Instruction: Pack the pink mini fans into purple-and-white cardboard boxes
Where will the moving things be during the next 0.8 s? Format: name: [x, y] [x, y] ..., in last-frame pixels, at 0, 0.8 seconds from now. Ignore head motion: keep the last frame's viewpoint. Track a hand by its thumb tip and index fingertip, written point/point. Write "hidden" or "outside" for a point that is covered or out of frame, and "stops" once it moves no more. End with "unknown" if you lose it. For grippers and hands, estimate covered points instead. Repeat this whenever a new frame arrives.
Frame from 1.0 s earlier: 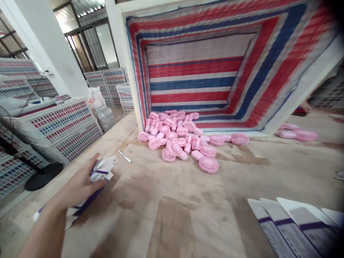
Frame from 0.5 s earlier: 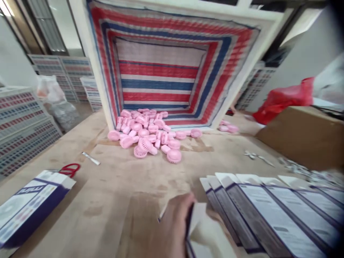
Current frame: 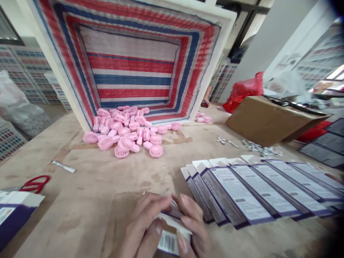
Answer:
purple-and-white cardboard box: [171, 226] [153, 222]
left hand: [163, 229]/[178, 215] [142, 231]/[139, 206]
right hand: [183, 240]/[177, 222] [168, 248]/[170, 222]

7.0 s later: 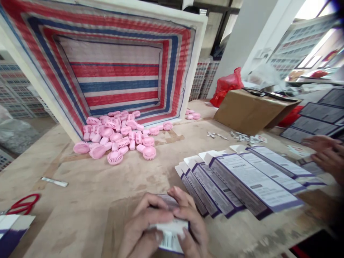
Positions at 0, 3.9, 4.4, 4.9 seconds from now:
purple-and-white cardboard box: hidden outside outside [171, 228]
left hand: [158, 230]/[168, 217] outside unknown

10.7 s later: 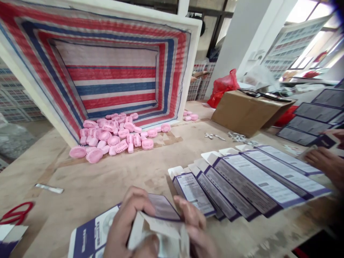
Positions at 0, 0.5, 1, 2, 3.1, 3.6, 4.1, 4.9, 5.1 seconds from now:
purple-and-white cardboard box: [160, 226] [161, 225] [165, 225] [159, 253] [147, 220] [155, 216] [164, 196] [200, 191] [200, 191]
purple-and-white cardboard box: [97, 234] [97, 234] [97, 234] [97, 234] [97, 234] [97, 234] [97, 234] [111, 243] hidden
pink mini fan: [95, 155] [95, 155] [95, 155] [95, 155] [96, 156] [153, 232] hidden hidden hidden
left hand: [152, 226]/[151, 223] [149, 221]/[153, 217] [162, 227]/[165, 232] [153, 235]/[155, 239] [103, 167]/[99, 164] outside/[144, 218] [167, 180]/[159, 166] [127, 221]/[130, 205] [150, 243]/[151, 253]

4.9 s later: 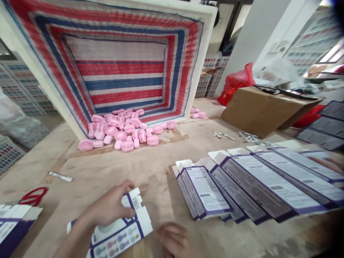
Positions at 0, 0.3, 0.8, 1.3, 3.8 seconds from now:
purple-and-white cardboard box: [116, 229] [155, 241] [144, 218] [169, 226] [153, 210]
pink mini fan: [127, 146] [127, 146] [127, 146] [127, 146] [152, 213]
left hand: [130, 212]/[134, 197] [153, 233]/[153, 243] [149, 211]/[143, 208] [165, 236]/[176, 233] [143, 220]/[145, 190]
right hand: [167, 243]/[152, 237] [187, 225]/[176, 213] unknown

